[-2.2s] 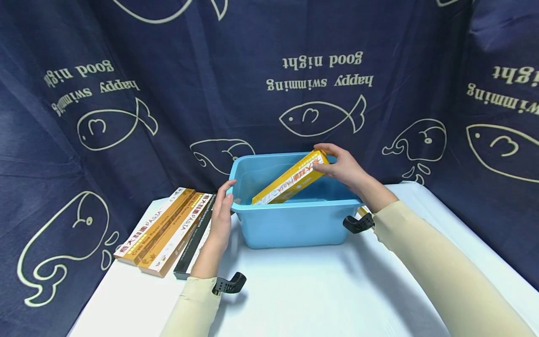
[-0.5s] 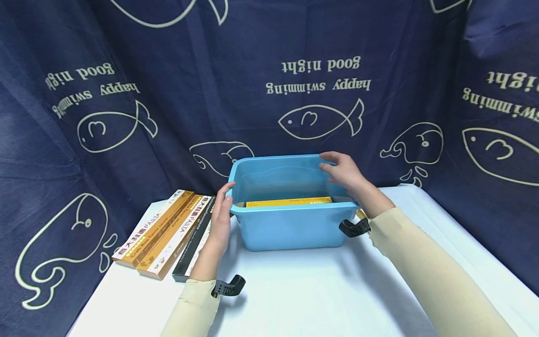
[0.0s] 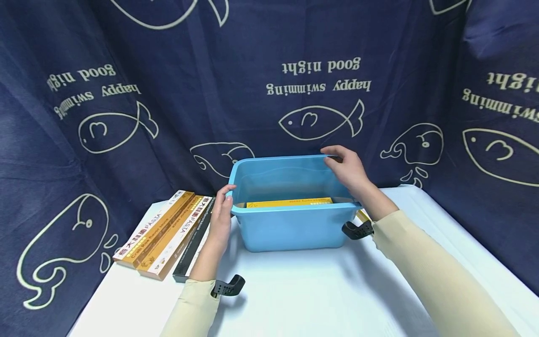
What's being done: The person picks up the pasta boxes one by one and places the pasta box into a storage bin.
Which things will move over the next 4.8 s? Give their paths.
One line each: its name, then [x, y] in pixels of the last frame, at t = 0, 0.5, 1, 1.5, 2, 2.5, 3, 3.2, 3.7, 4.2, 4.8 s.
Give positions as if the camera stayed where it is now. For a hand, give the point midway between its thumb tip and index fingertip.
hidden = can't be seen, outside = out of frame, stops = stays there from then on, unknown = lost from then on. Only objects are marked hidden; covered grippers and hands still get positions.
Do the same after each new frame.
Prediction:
right hand: [325, 154] [330, 153] [341, 154] [359, 159] [370, 167] [384, 180] [392, 193] [395, 198] [400, 210] [406, 224] [412, 238]

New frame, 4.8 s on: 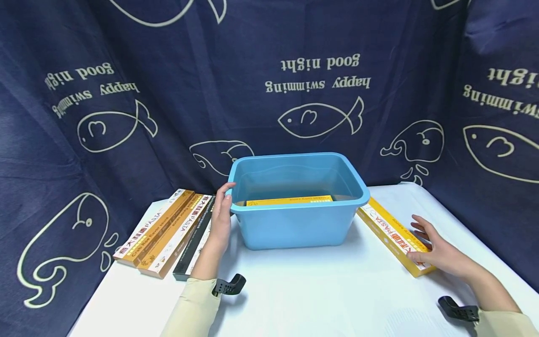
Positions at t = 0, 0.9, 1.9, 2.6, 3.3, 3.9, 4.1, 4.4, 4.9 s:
yellow pasta box: [392, 232] [390, 233] [393, 231] [400, 225] [398, 219] [400, 213] stops
right hand: [412, 236] [411, 251] [415, 250] [425, 238] [431, 226] [437, 216] [438, 213] [439, 210] [441, 203]

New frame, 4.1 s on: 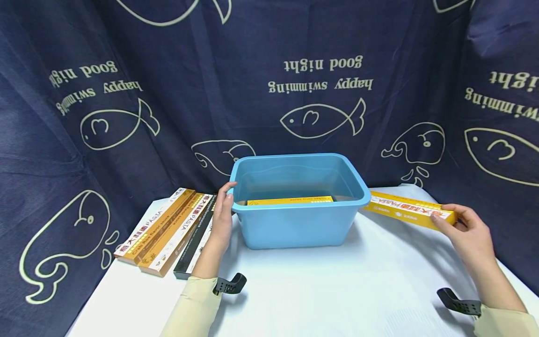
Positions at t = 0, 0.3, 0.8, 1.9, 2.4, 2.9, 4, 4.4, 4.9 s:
yellow pasta box: [406, 211] [406, 210] [407, 209] [409, 188] [407, 179] [403, 171] [387, 170] [369, 175] [349, 181]
right hand: [439, 215] [440, 212] [441, 204] [458, 193] [460, 186] [460, 180] [447, 177] [430, 176] [408, 174]

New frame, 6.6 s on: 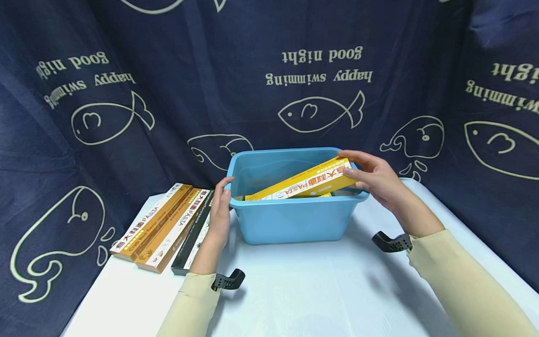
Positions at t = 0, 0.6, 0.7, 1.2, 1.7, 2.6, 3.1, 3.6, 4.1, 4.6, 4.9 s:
right hand: [341, 162] [329, 168] [328, 169] [332, 177] [334, 185] [343, 176] [354, 179] [356, 180] [361, 180] stops

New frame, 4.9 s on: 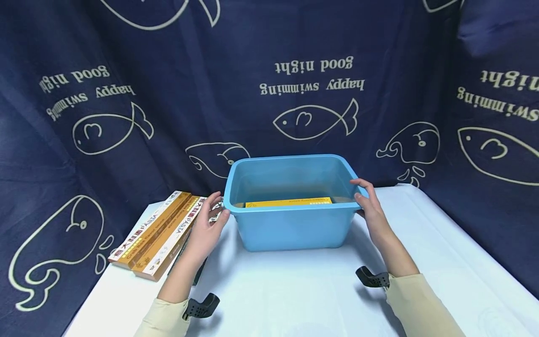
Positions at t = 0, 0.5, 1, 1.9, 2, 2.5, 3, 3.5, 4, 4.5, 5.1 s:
black pasta box: [187, 244] [187, 244] [187, 244] [201, 236] [201, 236] [202, 237] [202, 236] [197, 232] [194, 229] [191, 228] [187, 225]
left hand: [224, 201] [206, 220] [197, 239] [195, 256] [193, 258] [192, 262] [191, 260] [182, 250] [179, 248] [173, 245] [165, 244]

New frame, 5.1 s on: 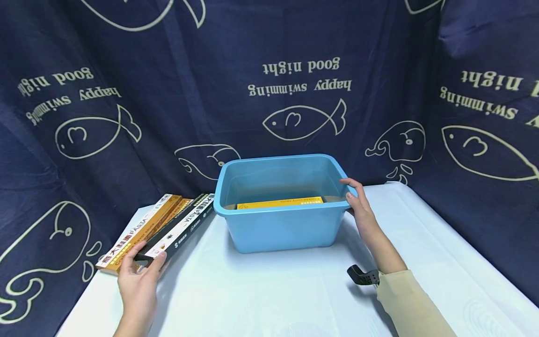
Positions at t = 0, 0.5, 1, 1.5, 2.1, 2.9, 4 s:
black pasta box: [176, 228] [168, 218] [166, 205] [172, 195] [189, 184] [219, 179] [244, 174]
left hand: [154, 248] [143, 245] [137, 237] [140, 225] [151, 212] [171, 194] [198, 174]

